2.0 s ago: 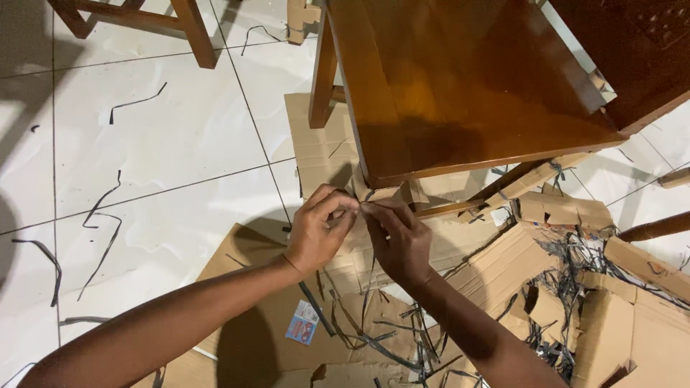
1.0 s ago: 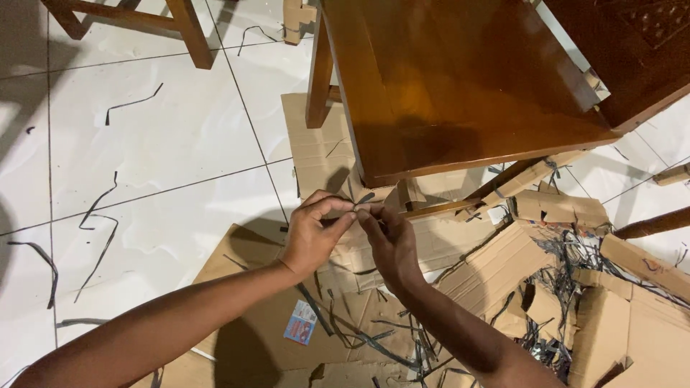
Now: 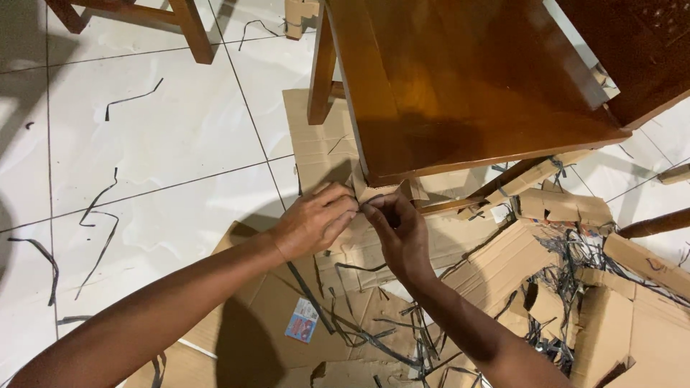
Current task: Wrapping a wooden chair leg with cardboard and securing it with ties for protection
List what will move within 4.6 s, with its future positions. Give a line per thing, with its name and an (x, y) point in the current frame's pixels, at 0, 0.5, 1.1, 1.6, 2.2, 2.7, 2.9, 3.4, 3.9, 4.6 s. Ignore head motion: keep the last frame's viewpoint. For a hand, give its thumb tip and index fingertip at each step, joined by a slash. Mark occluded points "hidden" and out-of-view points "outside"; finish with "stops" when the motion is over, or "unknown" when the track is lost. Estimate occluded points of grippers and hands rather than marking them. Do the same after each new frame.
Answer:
long black plastic tie string: (360, 207) (364, 205) (365, 205) (364, 206) (361, 209) (374, 239) (392, 258) (422, 259) (430, 271) (399, 290)
left hand: (354, 210)/(354, 214) (348, 207)/(351, 206) (343, 206)/(345, 203) (347, 207)/(353, 199) (347, 205)/(352, 201) (361, 229)/(370, 237) (388, 232)/(394, 250) (446, 267)/(451, 287) (471, 289)/(469, 311) (426, 313)/(422, 328)
right hand: (367, 208)/(370, 207) (377, 206)/(383, 203) (379, 214)/(380, 209) (374, 215)/(368, 209) (376, 229)/(370, 223) (391, 256)/(381, 253) (405, 281)/(398, 282) (503, 368)/(499, 359) outside outside

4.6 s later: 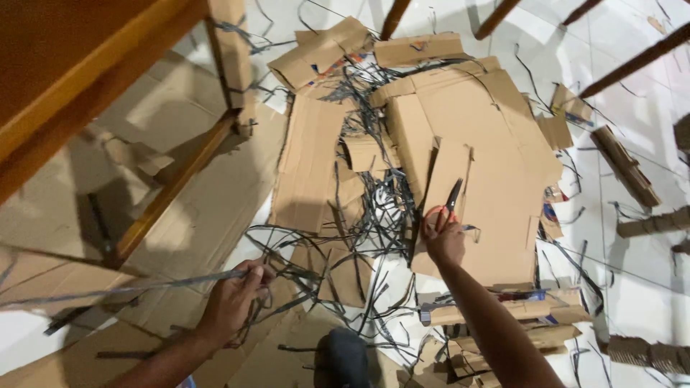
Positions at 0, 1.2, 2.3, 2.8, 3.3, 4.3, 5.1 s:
red-handled scissors: (445, 212) (180, 326) (69, 336) (152, 315) (225, 293) (217, 289) (217, 289)
long black plastic tie string: (216, 277) (82, 290) (7, 324) (65, 346) (143, 320) (129, 254) (157, 216)
folded cardboard sleeve: (54, 282) (54, 282) (54, 282) (54, 282) (54, 282) (67, 264) (89, 254)
left hand: (258, 268)/(269, 280) (92, 284)/(119, 276) (23, 328)/(36, 327) (69, 337)/(81, 329) (144, 312)/(145, 303) (119, 261)/(63, 237) (133, 250)/(55, 257)
right hand: (423, 220)/(447, 229) (239, 318)/(221, 302) (130, 314)/(127, 309) (186, 307)/(183, 299) (209, 282)/(201, 270) (115, 262)/(128, 245) (152, 233)/(161, 228)

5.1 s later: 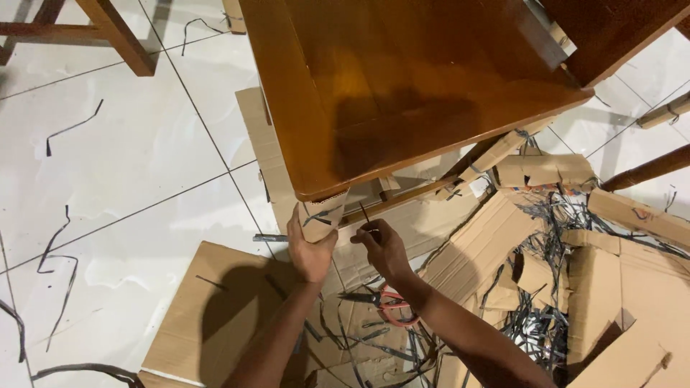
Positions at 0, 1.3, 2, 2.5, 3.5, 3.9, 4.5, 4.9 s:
long black plastic tie string: (367, 221) (359, 256) (352, 258) (355, 260) (333, 262) (318, 251) (309, 252) (308, 258)
left hand: (335, 231)/(299, 204) (339, 234)/(306, 215) (337, 238)/(307, 222) (336, 232)/(307, 224) (287, 225)/(300, 221) (288, 233)/(300, 232) (290, 241)/(299, 240) (302, 263)/(311, 263)
right hand: (358, 230)/(360, 230) (332, 219)/(324, 216) (337, 231)/(343, 235) (316, 253)/(309, 225) (327, 245)/(336, 215) (333, 262)/(328, 257) (318, 254)/(318, 258) (321, 271)/(318, 269)

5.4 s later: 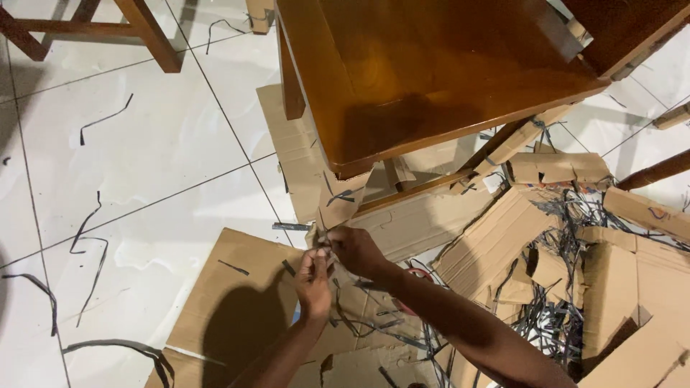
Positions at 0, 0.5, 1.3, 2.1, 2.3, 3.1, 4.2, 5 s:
long black plastic tie string: (325, 244) (325, 247) (342, 245) (351, 280) (349, 292) (337, 251) (336, 281) (332, 249)
left hand: (319, 254)/(329, 254) (325, 257)/(332, 257) (325, 237)/(329, 245) (322, 233)/(314, 246) (326, 235)/(329, 249) (336, 236)/(337, 252) (330, 233)/(336, 249) (335, 232)/(342, 243)
right hand: (333, 242)/(340, 249) (327, 245)/(333, 254) (357, 263)/(357, 267) (385, 341)/(386, 352) (383, 354)/(382, 355) (342, 265)/(335, 264) (352, 331)/(355, 333) (335, 255)/(339, 239)

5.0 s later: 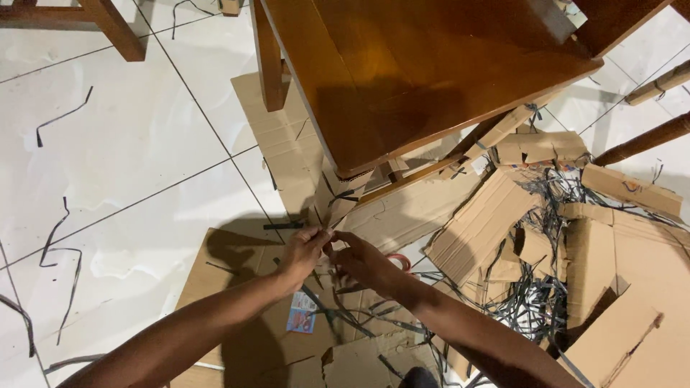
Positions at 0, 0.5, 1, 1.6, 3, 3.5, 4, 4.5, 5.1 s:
long black plastic tie string: (329, 246) (333, 249) (333, 278) (340, 300) (329, 254) (332, 255) (325, 231) stops
left hand: (330, 228)/(338, 239) (322, 238)/(318, 252) (318, 232)/(307, 246) (324, 230)/(323, 245) (321, 230)/(323, 239) (322, 232)/(324, 239) (318, 234)/(322, 237) (313, 228)/(318, 236) (311, 222)/(313, 227)
right hand: (333, 253)/(334, 235) (345, 277)/(339, 278) (352, 327)/(371, 350) unknown

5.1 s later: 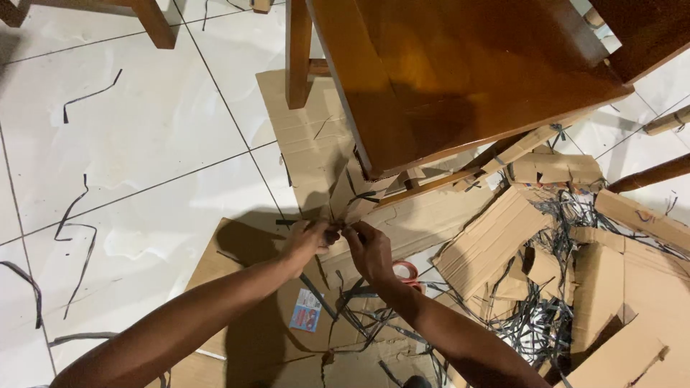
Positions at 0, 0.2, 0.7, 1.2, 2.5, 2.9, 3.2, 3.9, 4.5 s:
left hand: (329, 221)/(328, 226) (335, 228)/(337, 229) (332, 235)/(334, 229) (336, 249)/(336, 235) (322, 205)/(327, 218) (325, 199)/(328, 213) (325, 203)/(326, 216) (333, 220)/(330, 239) (331, 228)/(328, 248)
right hand: (345, 226)/(345, 234) (345, 227)/(342, 234) (343, 229)/(342, 235) (342, 246)/(342, 248) (352, 245)/(347, 245) (344, 232)/(355, 256) (347, 235)/(363, 258) (351, 235)/(348, 237) (344, 233)/(339, 232)

